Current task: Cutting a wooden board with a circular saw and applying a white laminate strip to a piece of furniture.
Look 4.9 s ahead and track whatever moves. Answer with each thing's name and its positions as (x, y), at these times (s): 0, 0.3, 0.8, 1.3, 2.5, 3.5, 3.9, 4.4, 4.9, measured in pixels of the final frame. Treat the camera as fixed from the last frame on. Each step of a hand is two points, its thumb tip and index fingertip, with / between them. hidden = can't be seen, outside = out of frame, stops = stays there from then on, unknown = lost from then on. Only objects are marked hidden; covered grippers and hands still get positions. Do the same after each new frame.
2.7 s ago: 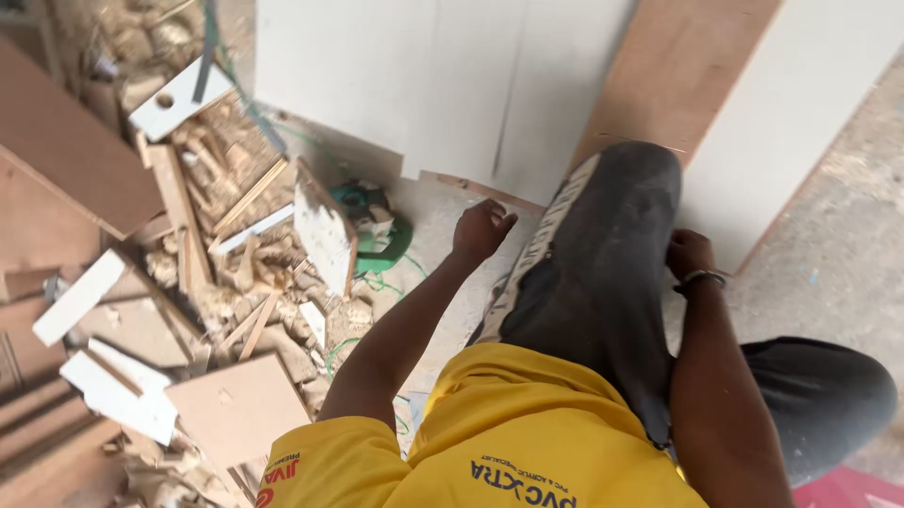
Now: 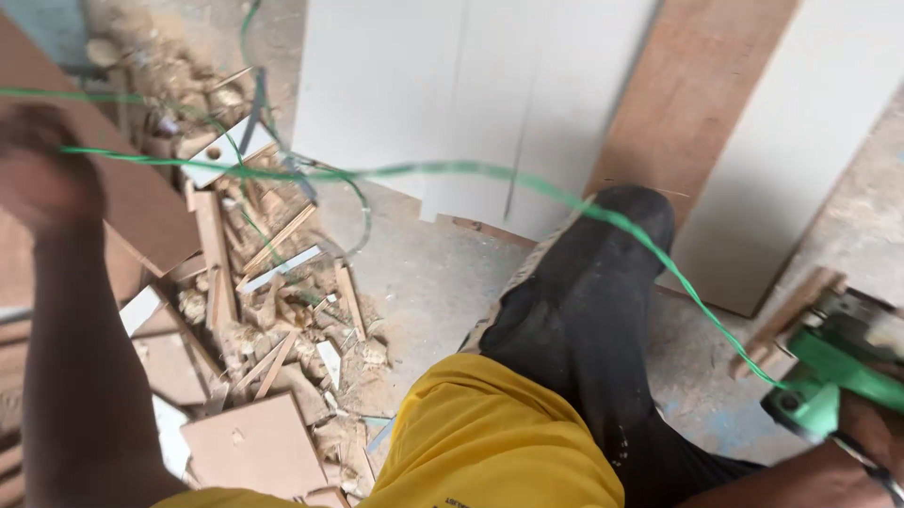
green circular saw with wooden base: hidden (859, 354) (858, 355) (694, 338) (657, 333) (683, 296) (692, 283) (705, 260) (721, 236)
green twisted power cord: (424, 168) (664, 156) (698, 160) (577, 295) (550, 295) (562, 289) (567, 282) (569, 275) (574, 269)
left hand: (113, 193)/(90, 182) (525, 206)/(526, 152) (647, 314)/(658, 280) (643, 502)/(639, 478) outside/(645, 469) (661, 492)/(654, 452) (673, 481)/(664, 447) (669, 452)/(663, 422) (666, 438)/(661, 412)

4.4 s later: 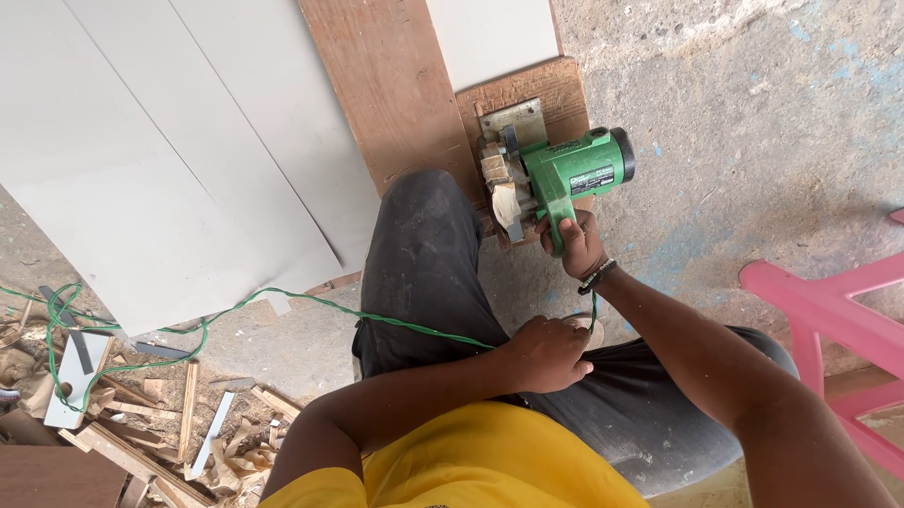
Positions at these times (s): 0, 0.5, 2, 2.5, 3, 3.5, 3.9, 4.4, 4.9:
green circular saw with wooden base: (547, 164) (542, 137) (517, 27) outside outside outside outside outside outside
green twisted power cord: (374, 317) (370, 313) (327, 120) (317, 114) (312, 111) (312, 109) (291, 78) outside outside
left hand: (587, 371)/(572, 347) (579, 362)/(566, 340) (408, 154)/(411, 154) (427, 134)/(408, 133) (428, 133)/(411, 132) (427, 132)/(411, 133) (396, 55)/(384, 71) outside outside
right hand: (568, 221)/(541, 233) (563, 186)/(535, 203) (537, 50)/(509, 89) (532, 5)/(500, 52) outside/(495, 18) outside outside outside outside

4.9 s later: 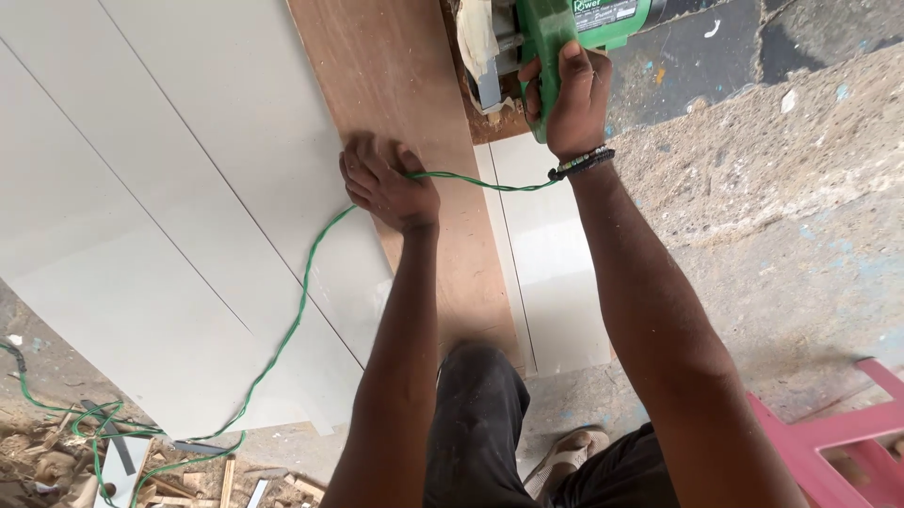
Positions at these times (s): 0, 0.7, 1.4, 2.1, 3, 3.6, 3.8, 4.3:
green circular saw with wooden base: (544, 31) outside outside outside outside outside outside outside
green twisted power cord: (339, 216) (308, 170) (303, 176) (299, 201) outside outside outside outside
left hand: (400, 144)/(367, 135) (396, 140)/(369, 133) (402, 150)/(371, 140) (410, 151)/(375, 137) (375, 14)/outside (373, 8)/outside (372, 2)/outside outside
right hand: (579, 47)/(531, 81) outside outside outside outside outside outside outside

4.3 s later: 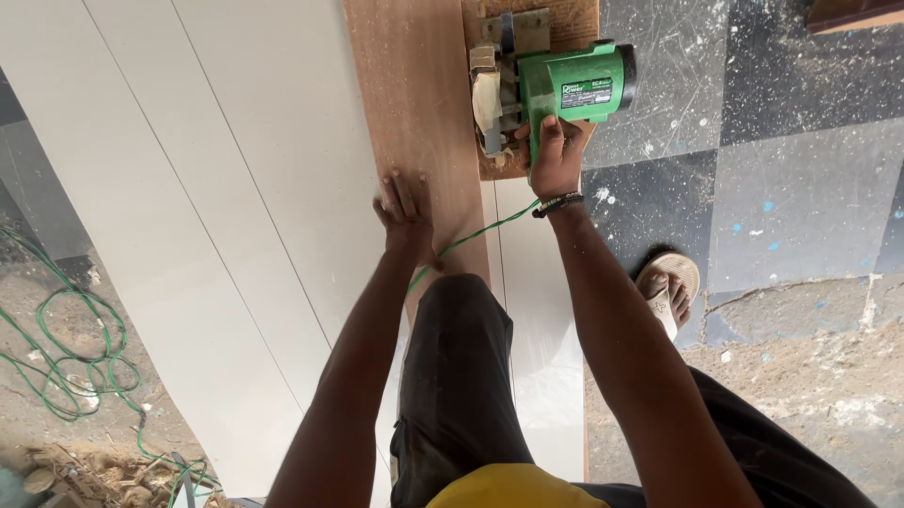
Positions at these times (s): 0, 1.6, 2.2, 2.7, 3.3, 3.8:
green circular saw with wooden base: (545, 87) (527, 27) outside outside outside outside
green twisted power cord: (452, 246) (246, 143) (330, 123) (329, 134) (301, 30) outside
left hand: (448, 277)/(417, 178) (49, 275)/(30, 288) (317, 127)/(247, 68) outside outside outside
right hand: (554, 115)/(524, 139) (574, 35)/(536, 62) outside/(531, 25) outside outside outside

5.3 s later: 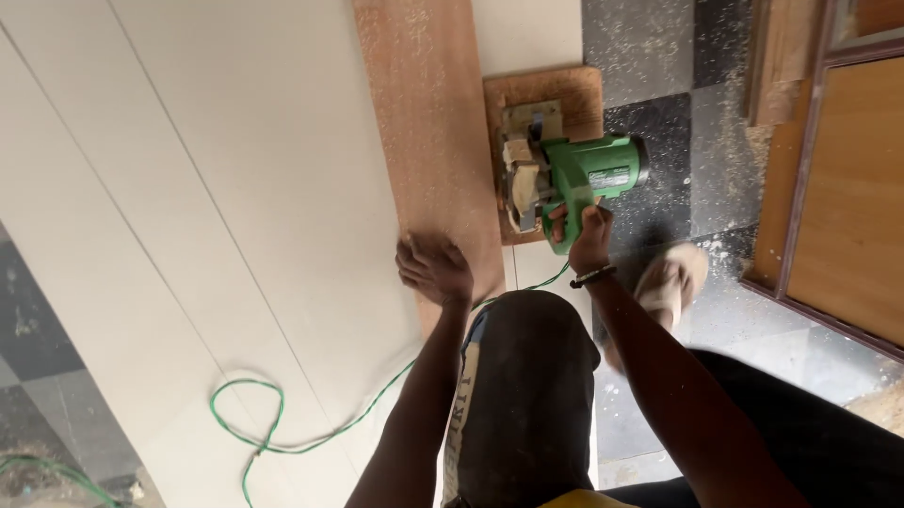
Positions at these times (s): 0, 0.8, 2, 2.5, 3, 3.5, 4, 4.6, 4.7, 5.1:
green circular saw with wooden base: (562, 165) (572, 115) outside outside outside outside outside outside outside outside
green twisted power cord: (381, 391) (410, 379) (363, 172) (357, 152) (344, 92) outside outside outside outside outside
left hand: (444, 239)/(406, 238) (452, 265)/(432, 253) (423, 137)/(415, 123) (422, 133)/(412, 120) (410, 69)/(402, 70) outside outside outside outside outside
right hand: (593, 203)/(556, 220) (590, 143)/(550, 163) (582, 5)/(538, 48) outside outside outside outside outside outside outside

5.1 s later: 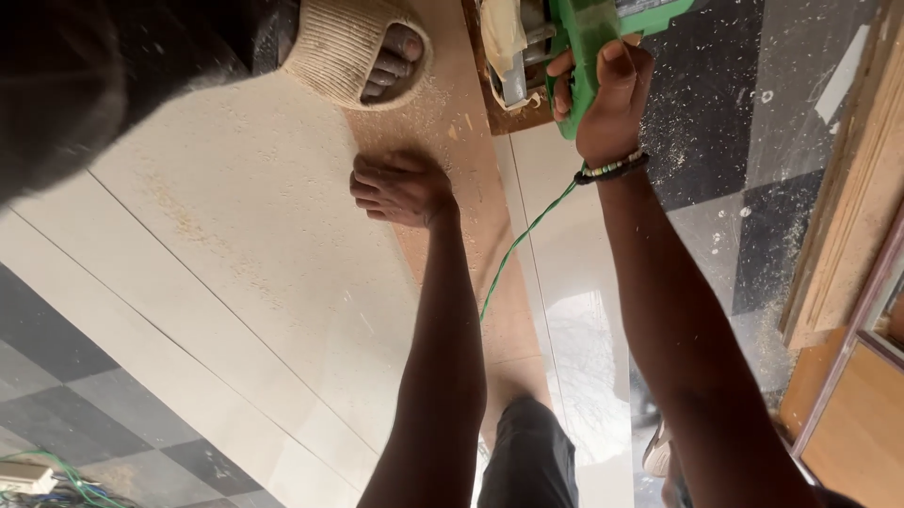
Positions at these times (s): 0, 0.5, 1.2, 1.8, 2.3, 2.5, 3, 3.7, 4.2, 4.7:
green circular saw with wooden base: (572, 35) outside outside outside outside outside outside outside (819, 18) (819, 60)
green twisted power cord: (501, 268) (508, 233) (507, 176) (507, 149) (500, 122) (501, 106) (495, 11) (475, 37) (498, 105) (521, 89)
left hand: (389, 149)/(361, 155) (388, 150)/(361, 159) (389, 144)/(366, 152) (396, 144)/(373, 155) (403, 144)/(378, 155) (404, 145)/(378, 156) (405, 146)/(378, 158) (389, 148)/(370, 166) (390, 138)/(366, 153) (402, 128)/(373, 141)
right hand: (621, 44)/(562, 75) outside/(555, 14) outside outside outside outside outside outside (787, 139)/(767, 125) (780, 136)/(740, 130)

